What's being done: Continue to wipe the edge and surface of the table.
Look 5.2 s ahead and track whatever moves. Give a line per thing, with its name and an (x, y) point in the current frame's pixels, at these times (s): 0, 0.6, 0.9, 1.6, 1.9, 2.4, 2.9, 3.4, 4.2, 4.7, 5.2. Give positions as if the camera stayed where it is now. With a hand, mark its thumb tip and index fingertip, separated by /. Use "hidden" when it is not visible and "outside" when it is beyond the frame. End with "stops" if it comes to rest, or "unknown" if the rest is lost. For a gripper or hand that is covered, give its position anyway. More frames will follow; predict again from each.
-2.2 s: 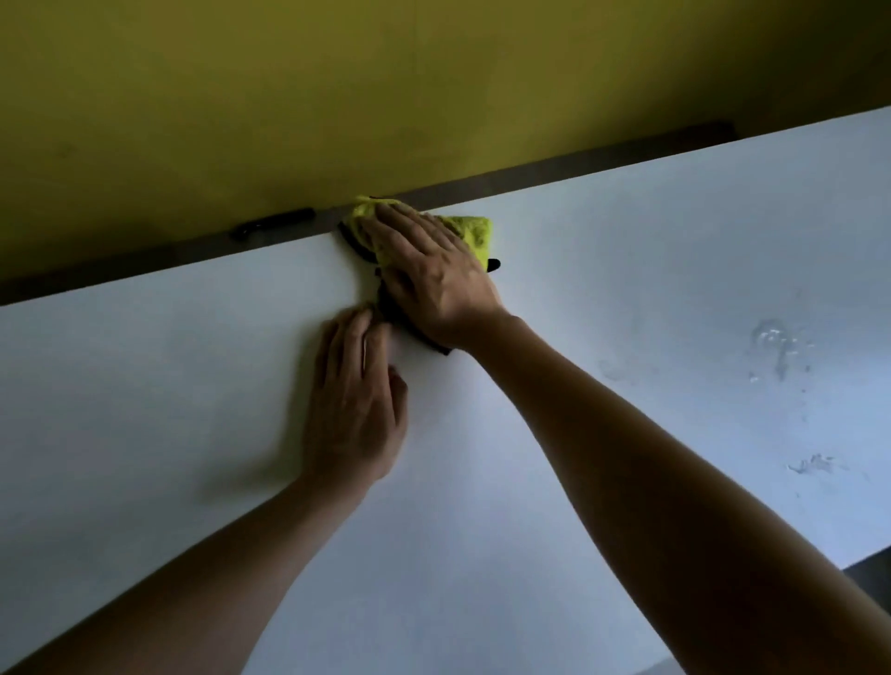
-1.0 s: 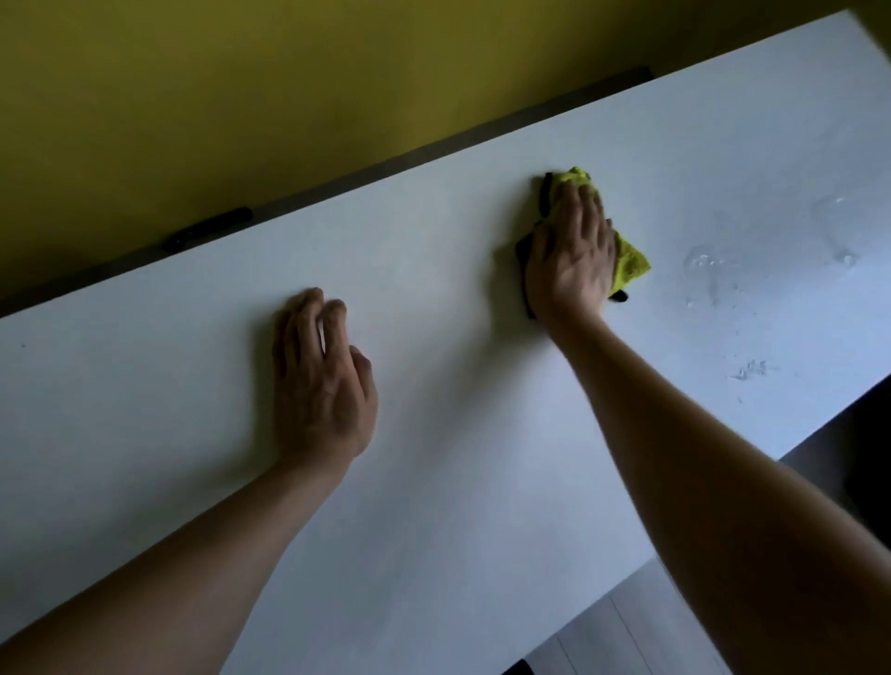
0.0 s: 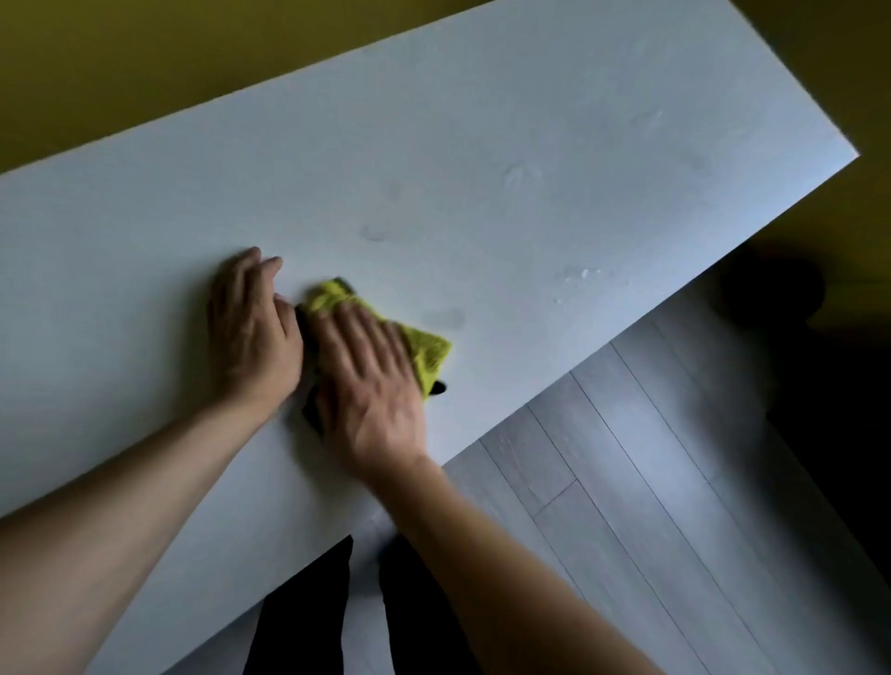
yellow and black cleaning cloth: (370, 355) (654, 264) (495, 310) (535, 191) (417, 219) (515, 156) (459, 110) (426, 63) (393, 59) (486, 67) (633, 171)
left hand: (271, 297)/(272, 268) (394, 293)/(387, 248) (390, 290)/(384, 246) (385, 284)/(373, 245) (380, 286)/(361, 250) (374, 285)/(359, 253) (365, 272)/(355, 239) (351, 178)/(334, 144) (348, 178)/(331, 142) (350, 177)/(332, 142) (490, 165)/(479, 136)
right hand: (325, 376)/(334, 313) (633, 248)/(657, 214) (458, 328)/(470, 269) (501, 184)/(513, 142) (389, 228)/(376, 183) (487, 148)/(497, 104) (429, 105)/(425, 62) (389, 56)/(386, 22) (348, 34)/(362, 48) (455, 54)/(466, 16) (609, 157)/(637, 128)

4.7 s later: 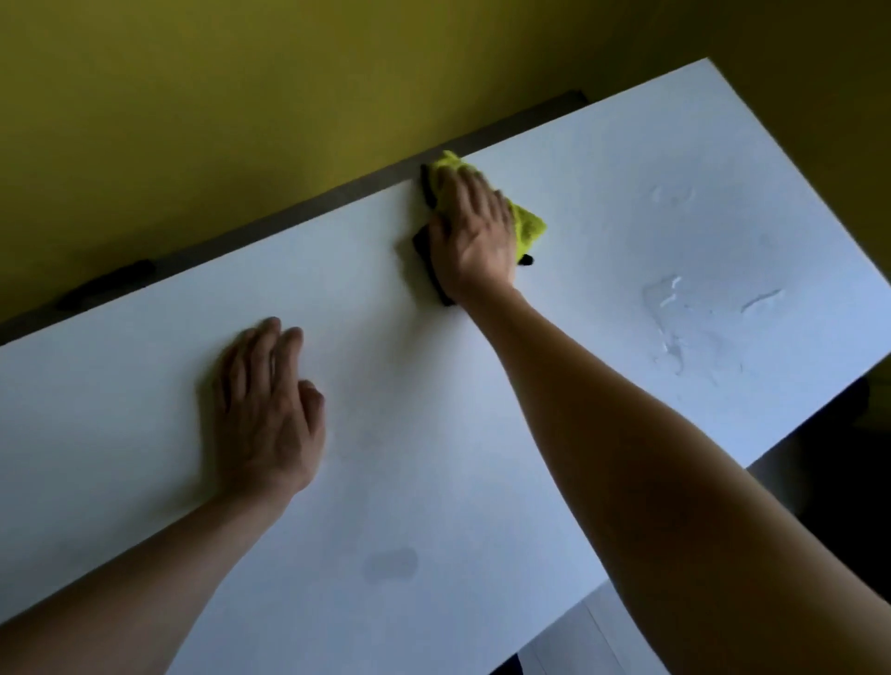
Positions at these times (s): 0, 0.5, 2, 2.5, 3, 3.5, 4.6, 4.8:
yellow and black cleaning cloth: (475, 230) (639, 368) (668, 277) (750, 261) (691, 233) (765, 198) (656, 114) (566, 143)
left hand: (300, 382)/(285, 333) (467, 364)/(459, 319) (529, 336)/(528, 293) (530, 334)/(527, 295) (531, 335)/(522, 297) (593, 228)/(583, 189) (574, 215)/(561, 186) (566, 219)/(555, 198)
right hand: (438, 220)/(455, 175) (611, 352)/(647, 316) (638, 266)/(655, 226) (725, 248)/(741, 211) (658, 227)/(664, 187) (743, 181)/(764, 151) (628, 100)/(623, 74) (543, 156)/(526, 121)

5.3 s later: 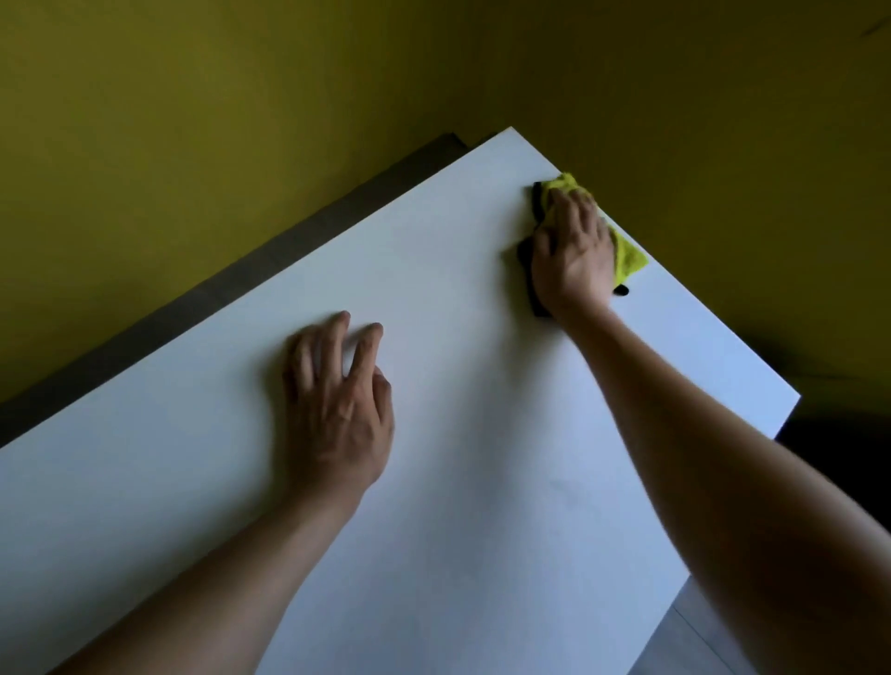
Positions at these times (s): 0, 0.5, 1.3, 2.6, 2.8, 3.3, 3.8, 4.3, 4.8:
yellow and black cleaning cloth: (576, 246) (535, 422) (670, 488) (613, 226) (566, 185) (566, 184) (699, 306) (560, 184) (630, 257)
left hand: (368, 368)/(367, 330) (374, 374)/(366, 331) (535, 452)/(506, 404) (490, 284)/(464, 247) (487, 281)/(462, 243) stops
right hand: (541, 233)/(559, 196) (499, 441)/(494, 376) (635, 506)/(634, 441) (592, 201)/(603, 184) (544, 159)/(555, 140) (544, 161)/(553, 137) (687, 282)/(687, 267) (539, 162)/(551, 140) (621, 235)/(623, 223)

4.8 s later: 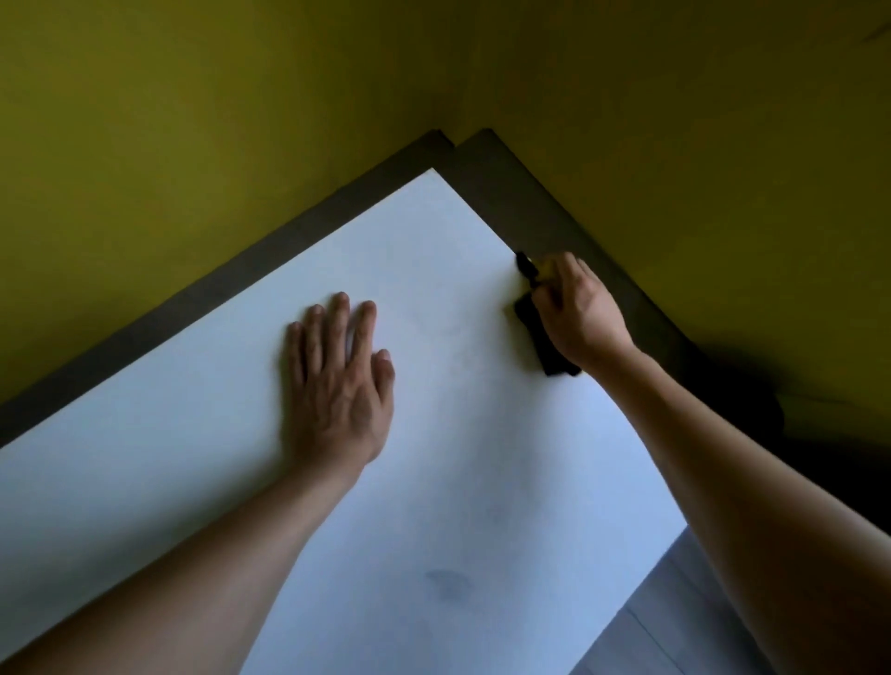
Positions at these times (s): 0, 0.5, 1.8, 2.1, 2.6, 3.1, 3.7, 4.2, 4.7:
yellow and black cleaning cloth: (551, 313) (476, 231) (597, 639) (656, 546) (655, 543) outside outside outside outside
left hand: (378, 346)/(359, 302) (375, 347)/(359, 302) outside/(454, 598) outside/(456, 596) outside/(459, 596) outside/(284, 665) outside outside outside
right hand: (540, 290)/(547, 274) (453, 205)/(462, 178) (582, 654)/(649, 623) (648, 564)/(697, 535) (639, 563)/(692, 536) outside outside outside outside

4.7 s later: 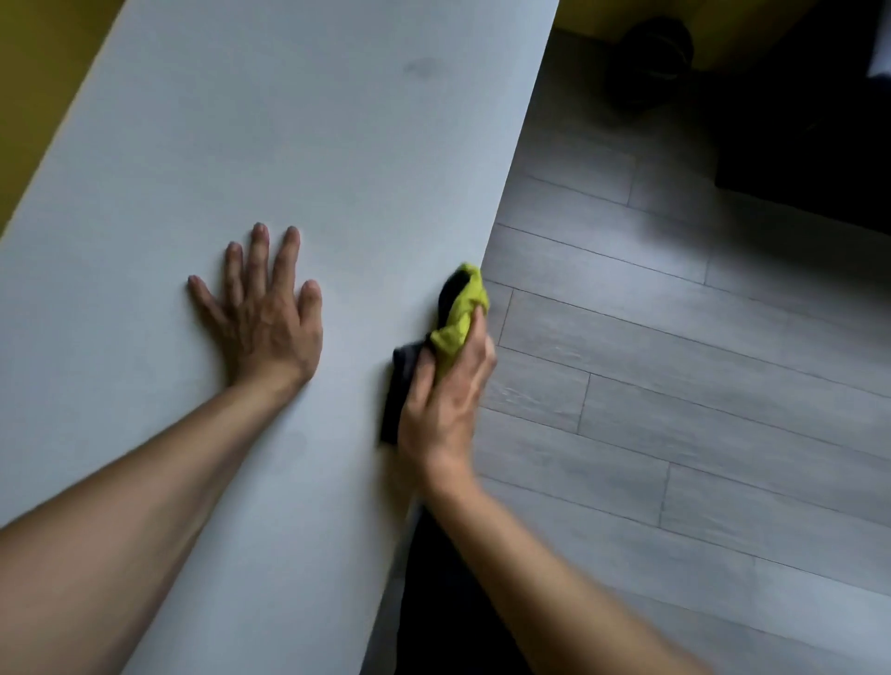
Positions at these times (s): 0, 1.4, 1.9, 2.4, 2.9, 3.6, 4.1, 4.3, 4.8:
yellow and black cleaning cloth: (443, 341) (361, 612) (402, 481) outside outside outside outside outside outside
left hand: (306, 287)/(285, 234) (253, 548)/(235, 483) (248, 559)/(234, 487) (225, 644)/(220, 557) outside outside outside outside outside
right hand: (427, 350)/(476, 311) (341, 626)/(399, 570) (389, 502)/(439, 457) outside outside/(384, 658) outside outside outside outside

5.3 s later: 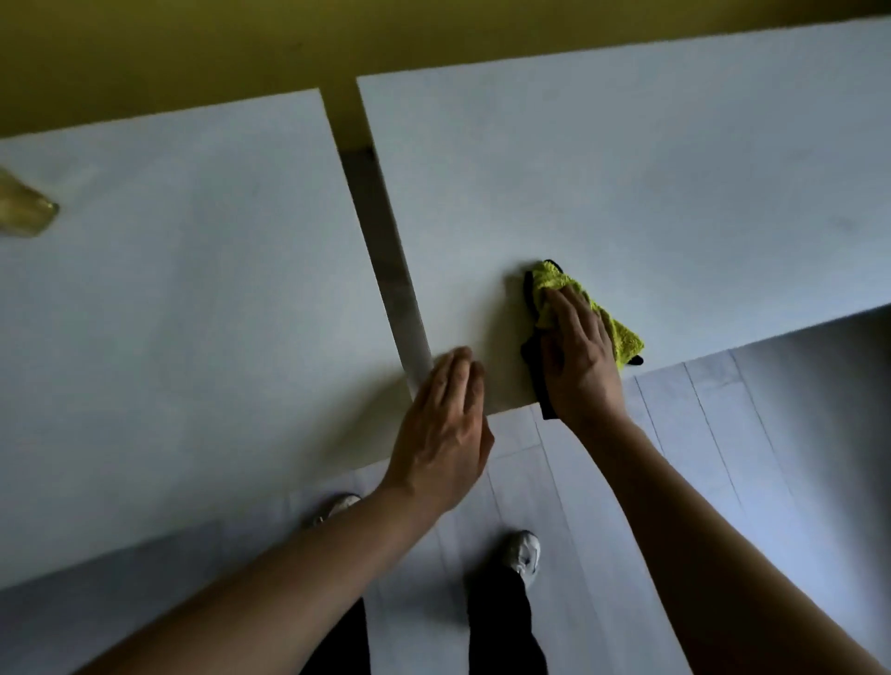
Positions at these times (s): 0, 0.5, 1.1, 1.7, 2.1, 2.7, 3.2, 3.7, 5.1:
yellow and black cleaning cloth: (575, 331) (532, 294) (442, 388) (418, 251) (451, 371) (416, 270) (405, 165) (413, 215) (506, 76)
left hand: (485, 417)/(468, 362) (513, 443)/(480, 385) (568, 424)/(503, 408) (545, 376)/(491, 392) (538, 371)/(489, 389) (541, 361)/(490, 387) (538, 313)/(489, 313) (522, 253)/(478, 249) (517, 249)/(475, 234)
right hand: (550, 336)/(555, 295) (525, 332)/(490, 297) (460, 443)/(452, 461) (394, 274)/(386, 298) (436, 411)/(420, 434) (415, 304)/(399, 308) (374, 182)/(395, 190) (409, 238)/(399, 250) (483, 57)/(487, 62)

